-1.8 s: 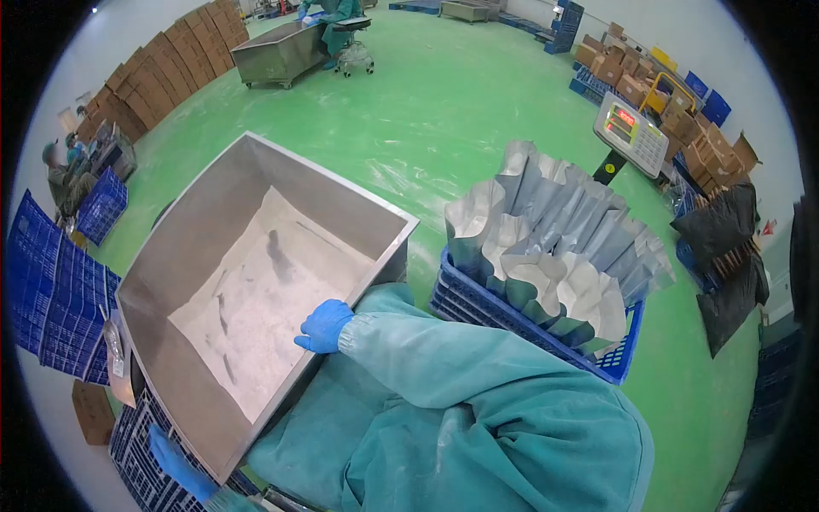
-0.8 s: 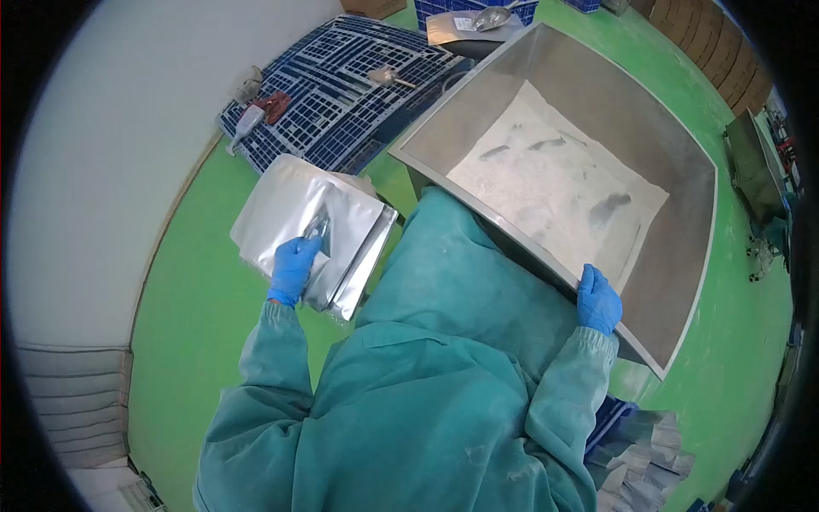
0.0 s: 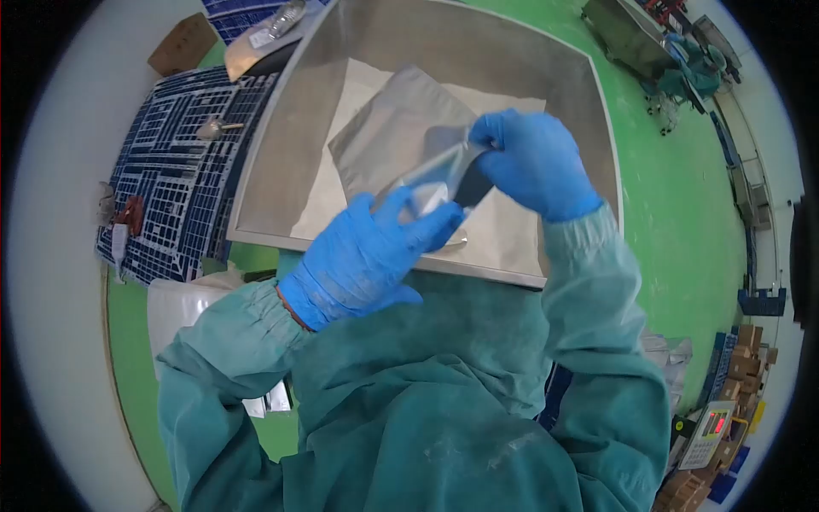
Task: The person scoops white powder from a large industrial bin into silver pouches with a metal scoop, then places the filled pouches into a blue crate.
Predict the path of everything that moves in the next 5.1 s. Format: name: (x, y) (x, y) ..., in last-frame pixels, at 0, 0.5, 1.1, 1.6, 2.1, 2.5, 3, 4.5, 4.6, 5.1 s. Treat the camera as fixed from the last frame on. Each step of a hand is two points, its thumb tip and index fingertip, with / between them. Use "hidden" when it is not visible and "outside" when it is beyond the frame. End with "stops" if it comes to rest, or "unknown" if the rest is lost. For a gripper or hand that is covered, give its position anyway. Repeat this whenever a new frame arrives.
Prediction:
large stainless steel bin: (429, 141) (429, 141) (429, 141) (444, 130) (443, 96) (472, 76) (473, 79) (495, 58) (496, 58) (494, 51)
metal scoop: hidden hidden (465, 179) (638, 184) (638, 161) (638, 128) (633, 123) (639, 209) (635, 216) (642, 216)
silver foil pouch: (403, 143) (303, 90) (246, 98) (260, 90) (297, 47) (327, 17) (317, 22) (299, 71) (300, 78) (307, 100)
left hand: (418, 267)/(464, 220) (253, 125)/(258, 115) (257, 126)/(257, 142) (269, 111)/(267, 124) (303, 65)/(300, 76) (334, 32)/(328, 35) (327, 26)/(321, 32) (328, 85)/(320, 89) (331, 89)/(323, 94) (336, 113)/(329, 122)
right hand: (486, 150)/(488, 140) (405, 231)/(386, 229) (479, 179)/(467, 179) (636, 210)/(638, 220) (638, 183)/(638, 196) (637, 150)/(637, 162) (632, 145)/(631, 158) (626, 221)/(618, 231) (623, 229)/(615, 240) (634, 229)/(631, 236)

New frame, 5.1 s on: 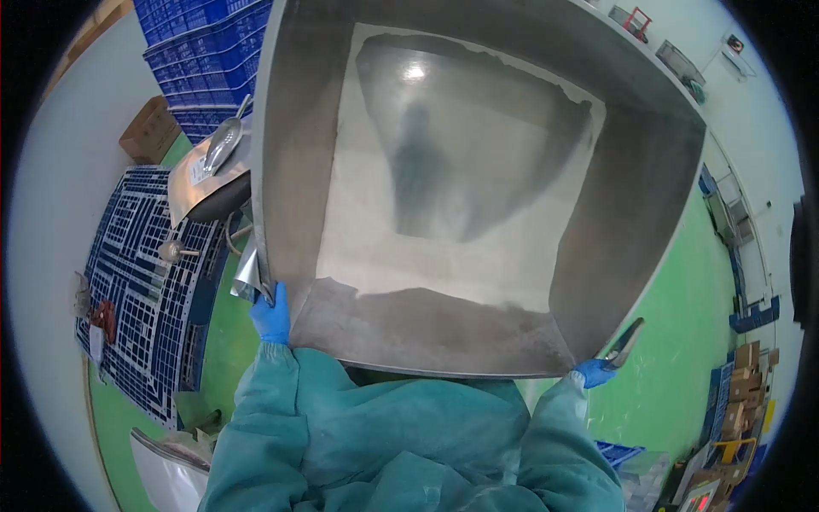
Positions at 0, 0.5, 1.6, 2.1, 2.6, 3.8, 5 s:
large stainless steel bin: (461, 186) (454, 183) (460, 161) (456, 173) (443, 194) (453, 285) (442, 290)
metal scoop: (624, 344) (485, 147) (458, 257) (465, 285) (466, 266) (421, 317) hidden
silver foil pouch: (248, 271) (260, 295) (263, 271) (252, 214) (269, 185) hidden (363, 334)
left hand: (281, 284)/(277, 290) (293, 306)/(273, 298) (291, 293)/(280, 293) (278, 240)/(269, 249) (286, 214)/(273, 222) (229, 293)/(213, 292) (340, 370)/(332, 359)
right hand: (616, 357)/(613, 361) (482, 170)/(487, 136) (463, 277)/(477, 251) (494, 313)/(500, 315) (500, 281)/(507, 286) (484, 426)/(488, 424) (493, 383)/(496, 377)

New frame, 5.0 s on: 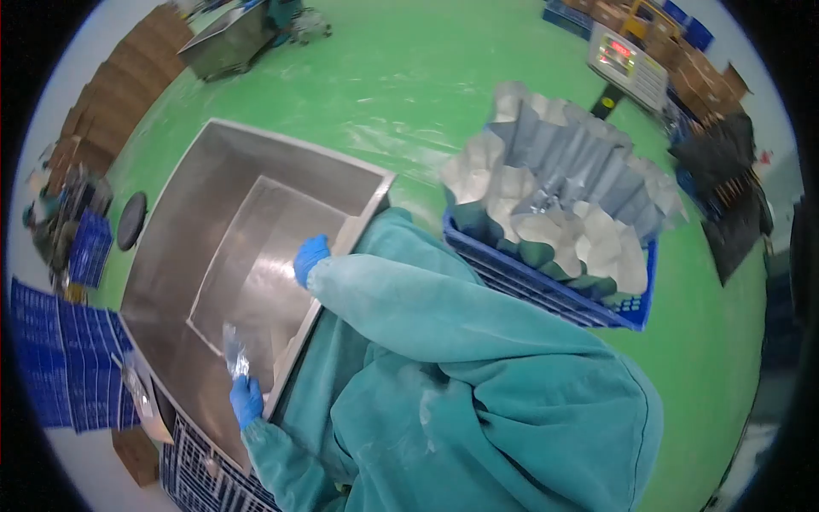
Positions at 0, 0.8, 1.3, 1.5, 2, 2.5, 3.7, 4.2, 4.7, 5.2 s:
metal scoop: hidden (309, 296) (309, 296) (309, 296) (309, 296) (308, 308) (301, 315) (259, 282) (335, 332) (236, 353)
silver foil pouch: (235, 352) (255, 358) (250, 357) (248, 357) (242, 355) (224, 361) (262, 361) (261, 363) (256, 352) (254, 354)
left hand: (254, 379)/(250, 381) (265, 386)/(259, 389) (266, 387)/(262, 391) (264, 385)/(260, 388) (249, 385)/(251, 383) (231, 394)/(231, 389) (265, 375)/(267, 375) (261, 375)/(259, 372) stops
right hand: (308, 269)/(308, 263) (610, 257)/(612, 261) (625, 234)/(625, 246) (571, 163)/(575, 180) (287, 288)/(294, 279) (307, 290)/(296, 282) (302, 284)/(294, 289) (278, 257)/(252, 265) (339, 310)/(331, 316) (241, 321)/(231, 325)

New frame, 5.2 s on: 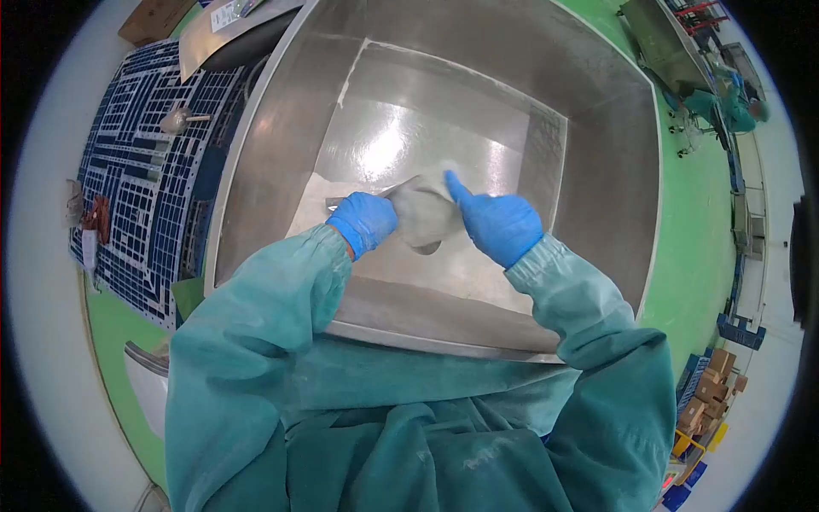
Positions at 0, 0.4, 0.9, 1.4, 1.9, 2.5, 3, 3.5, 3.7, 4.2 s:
metal scoop: (426, 211) (477, 202) (416, 267) (438, 201) (452, 254) stops
silver foil pouch: (409, 211) (402, 197) (402, 198) (401, 201) (397, 204) (413, 294) outside outside outside outside
left hand: (376, 223)/(375, 219) (373, 207)/(372, 203) (372, 211)/(371, 208) (380, 218)/(381, 217) (365, 220)/(365, 218) (338, 327)/(336, 322) unknown
right hand: (484, 220)/(464, 190) (501, 220)/(498, 190) (452, 274)/(445, 273) (478, 202)/(488, 200) (426, 212)/(439, 218) (479, 302)/(476, 291) (638, 506)/(647, 471) unknown

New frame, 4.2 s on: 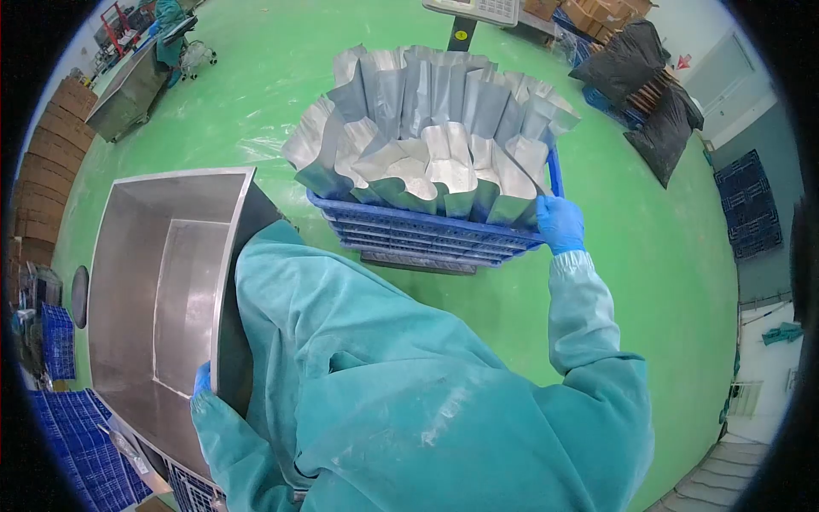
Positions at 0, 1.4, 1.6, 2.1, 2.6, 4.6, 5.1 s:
silver foil pouch: (522, 173) (493, 178) stops
silver foil pouch: outside outside outside outside outside hidden (134, 420)
left hand: (219, 362)/(225, 362) (211, 390)/(218, 399) (202, 381)/(215, 390) (218, 377)/(225, 391) (212, 376)/(224, 386) unknown
right hand: (539, 199)/(544, 209) (215, 356)/(208, 351) (395, 119)/(391, 114) (530, 176)/(537, 176) (543, 124)/(536, 129) unknown

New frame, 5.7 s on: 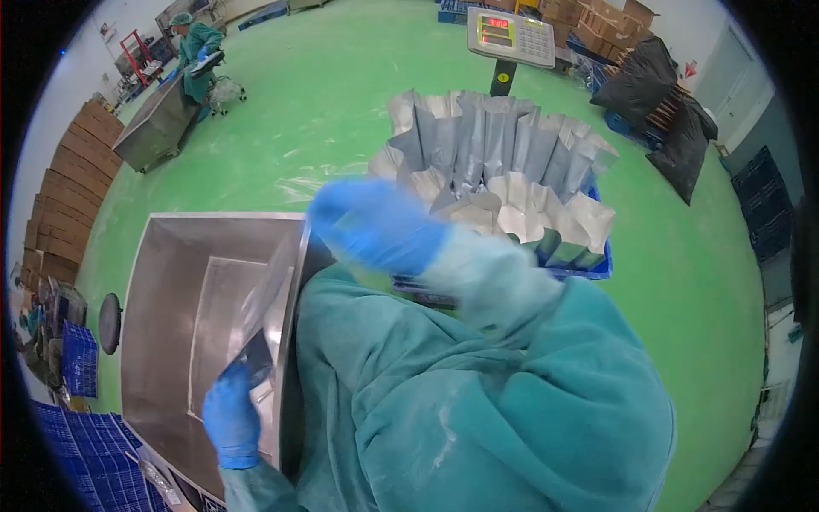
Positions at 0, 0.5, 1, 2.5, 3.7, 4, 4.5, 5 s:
metal scoop: (271, 381) (271, 381) (271, 381) (270, 364) (327, 301) (296, 390) (311, 317) (263, 363)
silver foil pouch: (260, 326) (252, 417) (254, 424) (224, 445) (233, 440) (236, 434) (230, 435) (226, 433)
left hand: (254, 391)/(247, 370) (268, 446)/(265, 453) (269, 454)/(274, 455) (225, 467)/(223, 463) (234, 465)/(226, 460) stops
right hand: (322, 225)/(323, 217) (577, 231)/(583, 232) (512, 140)/(514, 152) (270, 345)/(257, 350) (322, 281)/(320, 280) (288, 348)/(283, 357) (324, 307)/(303, 300) (274, 348)/(255, 355)

